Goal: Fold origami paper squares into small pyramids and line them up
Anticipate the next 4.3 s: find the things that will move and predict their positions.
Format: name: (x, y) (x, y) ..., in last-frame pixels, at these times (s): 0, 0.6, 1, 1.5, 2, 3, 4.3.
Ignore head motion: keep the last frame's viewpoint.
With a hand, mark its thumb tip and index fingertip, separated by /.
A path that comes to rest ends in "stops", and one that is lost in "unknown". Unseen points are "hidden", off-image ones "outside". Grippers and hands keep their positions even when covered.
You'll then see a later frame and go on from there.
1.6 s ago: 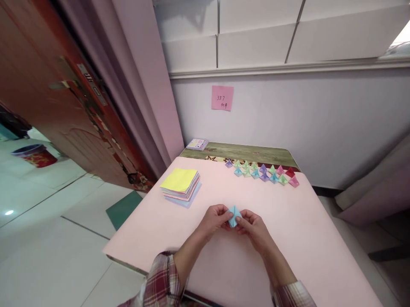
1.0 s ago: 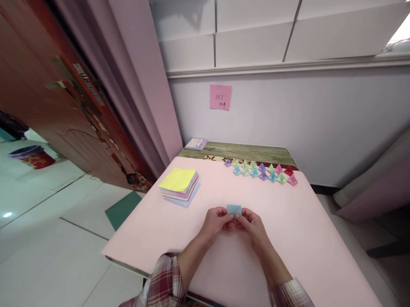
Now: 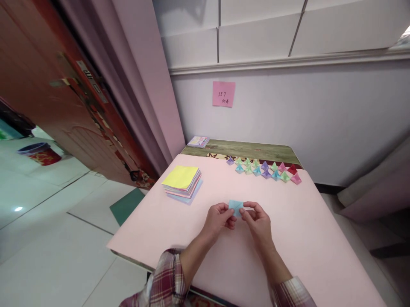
right hand: (242, 210)/(244, 206) (242, 217)/(237, 207) (248, 213)/(243, 205) (242, 211)/(241, 199) (241, 211)/(236, 209) (240, 210)/(239, 215) (237, 212)/(239, 216)

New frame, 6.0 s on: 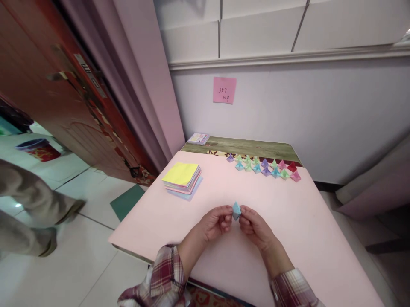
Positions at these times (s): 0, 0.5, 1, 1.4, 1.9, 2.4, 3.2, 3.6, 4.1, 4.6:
left hand: (234, 211)/(231, 213) (237, 212)/(230, 212) (239, 215)/(235, 211) (233, 203)/(230, 204) (234, 206)/(228, 208) (236, 212)/(234, 208) (236, 208)/(232, 203) (231, 206)/(229, 208) stops
right hand: (241, 208)/(242, 215) (238, 209)/(239, 213) (238, 208)/(239, 212) (234, 212)/(235, 217) (234, 217)/(233, 212) (239, 210)/(238, 210) (237, 209)/(241, 208) (236, 211)/(236, 207) (234, 212)/(233, 215) (234, 212)/(234, 214)

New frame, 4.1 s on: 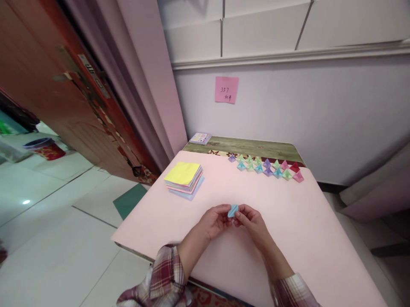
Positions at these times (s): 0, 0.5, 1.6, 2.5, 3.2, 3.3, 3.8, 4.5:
left hand: (231, 208)/(232, 209) (233, 208)/(229, 209) (237, 211)/(232, 217) (222, 202)/(224, 199) (229, 209)/(235, 208) (229, 211)/(237, 205) (233, 212)/(234, 211) (225, 212)/(230, 211)
right hand: (236, 212)/(234, 215) (236, 212)/(236, 214) (237, 211)/(236, 213) (246, 205)/(244, 206) (240, 209)/(237, 202) (241, 210)/(238, 202) (239, 210)/(237, 209) (243, 214)/(239, 211)

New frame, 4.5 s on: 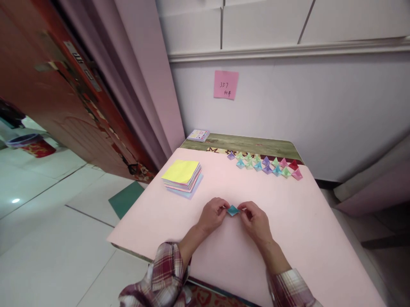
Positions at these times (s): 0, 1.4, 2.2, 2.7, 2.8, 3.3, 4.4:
light blue origami pyramid: (233, 211) (233, 210) (229, 192) (229, 164) stops
left hand: (225, 210)/(230, 210) (226, 206)/(232, 206) (226, 198)/(229, 198) (228, 168)/(230, 168) (228, 165)/(231, 165) (229, 164)/(232, 162) (188, 190)/(185, 179)
right hand: (244, 213)/(239, 210) (242, 212)/(235, 206) (250, 200)/(249, 198) (247, 200)/(245, 198) (246, 200)/(244, 198) (245, 199)/(242, 198) (243, 205)/(242, 204)

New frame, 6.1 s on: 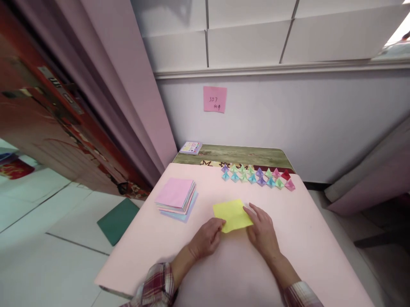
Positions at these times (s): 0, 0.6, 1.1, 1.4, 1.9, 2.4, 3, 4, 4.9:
yellow paper square: (232, 216) (233, 220) (232, 213) (232, 212) (231, 213) (238, 205) (230, 205) (239, 211) (242, 219)
left hand: (220, 234)/(226, 229) (219, 230)/(226, 223) (220, 217)/(218, 217) (222, 220)/(228, 214) (225, 223)/(231, 221) (226, 219)/(225, 217) (231, 209)/(231, 209) (236, 216)/(236, 214) (240, 225)/(241, 224)
right hand: (252, 225)/(245, 210) (254, 232)/(243, 223) (245, 217)/(249, 214) (244, 215)/(246, 204) (237, 217)/(242, 211) (245, 209)/(245, 209) (245, 225)/(246, 217) (240, 220)/(240, 224) (245, 224)/(247, 206)

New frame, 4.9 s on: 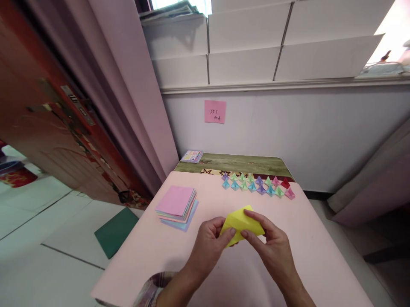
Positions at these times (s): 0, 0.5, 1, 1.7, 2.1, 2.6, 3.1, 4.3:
yellow paper square: (241, 225) (236, 229) (231, 225) (240, 225) (239, 226) (241, 226) (241, 228) (237, 221)
left hand: (238, 230)/(240, 230) (236, 229)/(236, 233) (228, 217)/(225, 220) (237, 225)/(237, 223) (239, 227)/(238, 224) (241, 231)/(239, 226) (242, 235)/(238, 227) (239, 230)/(240, 222)
right hand: (244, 230)/(245, 213) (244, 228)/(241, 226) (256, 218)/(245, 213) (239, 226)/(239, 226) (239, 227)/(237, 224) (242, 225)/(237, 221) (246, 223)/(238, 223) (240, 227)/(238, 223)

